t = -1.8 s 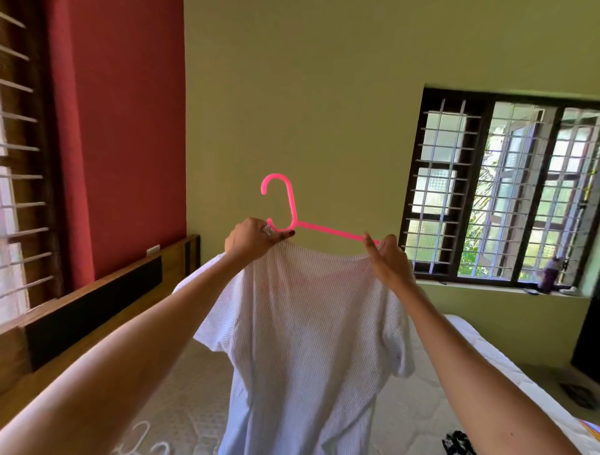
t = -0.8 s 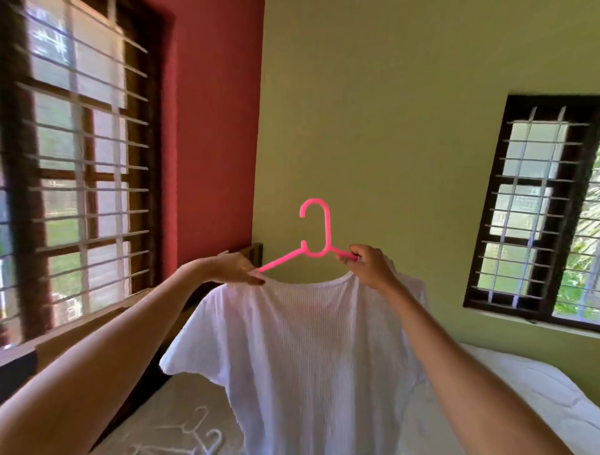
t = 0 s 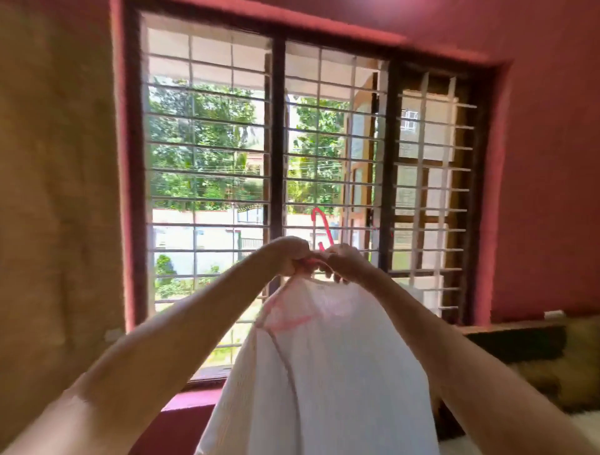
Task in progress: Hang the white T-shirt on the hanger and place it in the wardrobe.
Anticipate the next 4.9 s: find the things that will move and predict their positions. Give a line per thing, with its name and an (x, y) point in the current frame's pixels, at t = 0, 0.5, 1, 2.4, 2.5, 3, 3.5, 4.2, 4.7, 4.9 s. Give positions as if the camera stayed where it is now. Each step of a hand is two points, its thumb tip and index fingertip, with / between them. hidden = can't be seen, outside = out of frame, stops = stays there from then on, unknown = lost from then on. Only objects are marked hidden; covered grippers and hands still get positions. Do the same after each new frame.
white T-shirt: (328, 371) (71, 307) outside outside outside outside outside outside hidden hidden
pink hanger: (326, 246) (34, 179) outside outside outside outside outside hidden hidden hidden
left hand: (303, 259)/(312, 262) (67, 195)/(67, 195) outside outside outside outside outside (50, 288)/(67, 280) (317, 389)/(324, 378) (431, 441)/(436, 429)
right hand: (311, 249)/(321, 268) (36, 192)/(44, 206) outside outside outside outside outside (95, 280)/(106, 285) (380, 412)/(375, 406) outside

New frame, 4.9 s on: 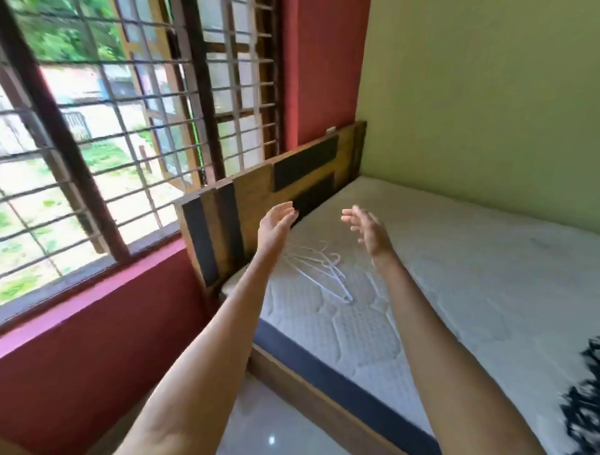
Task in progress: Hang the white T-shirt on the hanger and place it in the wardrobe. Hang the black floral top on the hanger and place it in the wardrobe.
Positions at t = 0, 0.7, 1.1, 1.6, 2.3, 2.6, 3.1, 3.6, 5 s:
black floral top: (583, 399) (583, 399) (583, 399) outside outside outside outside (494, 244) (370, 238)
left hand: (295, 213)/(294, 207) (501, 269)/(500, 260) outside (592, 364)/(583, 357) outside outside (577, 151)/(584, 153) (487, 176)/(482, 170) (315, 209)/(316, 193)
right hand: (356, 208)/(340, 213) (577, 284)/(561, 288) outside outside outside outside outside (499, 163)/(496, 156) (444, 197)/(439, 191)

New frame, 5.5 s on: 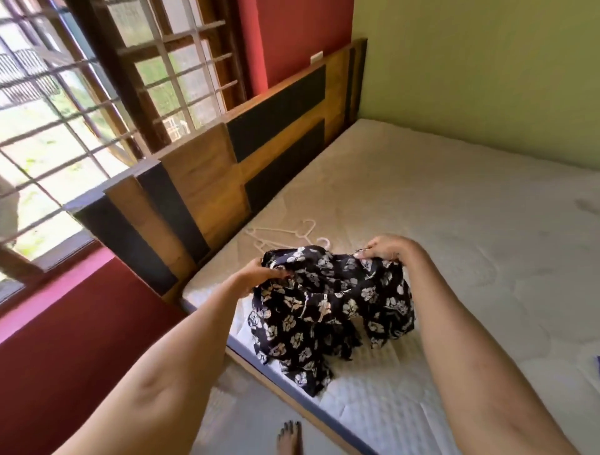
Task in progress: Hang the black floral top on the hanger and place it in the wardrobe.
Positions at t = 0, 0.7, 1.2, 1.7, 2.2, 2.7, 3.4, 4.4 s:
black floral top: (319, 305) (297, 309) (304, 288) (328, 253) (393, 222) (390, 201) (398, 228) (435, 229)
white hanger: (314, 248) (306, 255) (323, 227) (405, 151) (529, 137) (568, 161) (581, 138) outside
left hand: (289, 280)/(282, 268) (280, 251)/(282, 250) (307, 207)/(308, 213) (363, 125)/(362, 116) (449, 50)/(420, 19) (428, 18)/(406, 20) (514, 58)/(513, 41) outside/(563, 34)
right hand: (351, 259)/(364, 257) (321, 279)/(325, 276) (347, 234)/(343, 233) (423, 145)/(435, 180) (571, 77)/(549, 135) (580, 125)/outside outside outside

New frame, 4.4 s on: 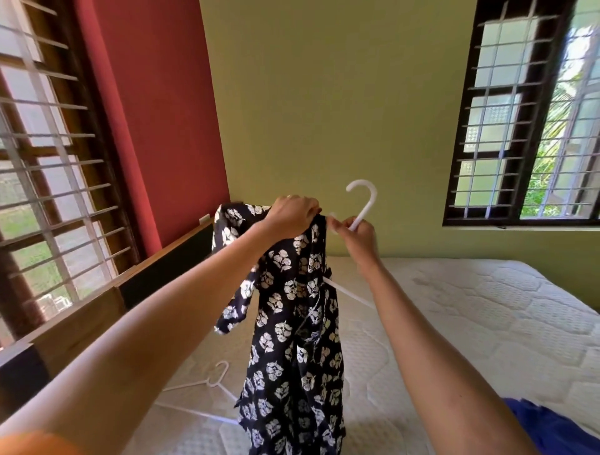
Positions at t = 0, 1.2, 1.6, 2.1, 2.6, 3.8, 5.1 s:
black floral top: (292, 324) (303, 308) (310, 306) (299, 304) (298, 292) (271, 310) (319, 300)
white hanger: (336, 244) (259, 195) (261, 198) (268, 200) (263, 180) (251, 226) (285, 195)
left hand: (313, 204)/(309, 212) (233, 187)/(234, 196) (236, 189)/(236, 196) (240, 188)/(236, 195) (243, 180)/(242, 193) (232, 207)/(229, 214) (263, 180)/(263, 190)
right hand: (329, 218)/(342, 231) (363, 224)/(373, 219) (359, 206)/(365, 199) (369, 236)/(364, 226) (347, 180)/(362, 156) (338, 239)/(343, 240) (317, 175)/(337, 197)

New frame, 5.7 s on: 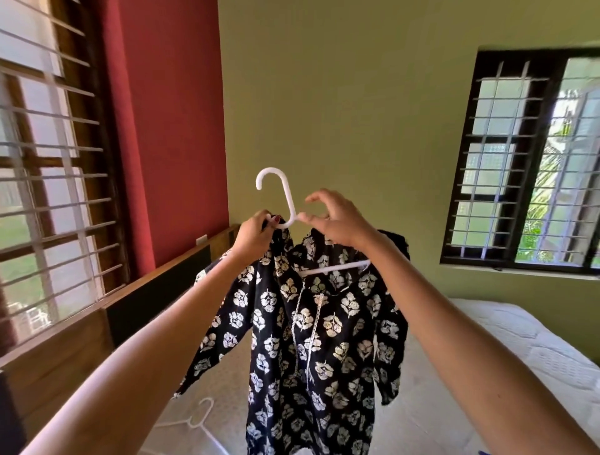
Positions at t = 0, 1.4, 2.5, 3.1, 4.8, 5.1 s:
black floral top: (314, 338) (270, 351) hidden hidden hidden hidden
white hanger: (295, 230) (260, 238) hidden hidden hidden hidden
left hand: (276, 218)/(273, 227) (195, 251)/(205, 251) unknown
right hand: (302, 214)/(309, 202) (288, 229)/(283, 236) unknown

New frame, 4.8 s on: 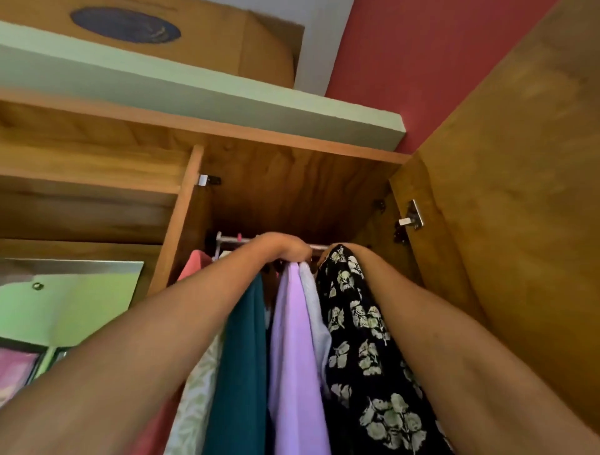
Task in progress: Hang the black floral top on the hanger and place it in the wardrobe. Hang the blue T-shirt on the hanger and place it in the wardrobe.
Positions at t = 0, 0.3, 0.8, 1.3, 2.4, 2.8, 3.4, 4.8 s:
black floral top: (375, 361) (364, 350) (370, 390) outside outside hidden hidden hidden
white hanger: (319, 250) (305, 243) (319, 257) (322, 260) hidden hidden hidden hidden
left hand: (300, 262)/(299, 270) (304, 261)/(300, 272) (309, 258)/(303, 255) (398, 304)/(390, 284) unknown
right hand: (320, 265)/(319, 264) (319, 246)/(315, 255) (330, 261)/(341, 258) (410, 301)/(422, 326) unknown

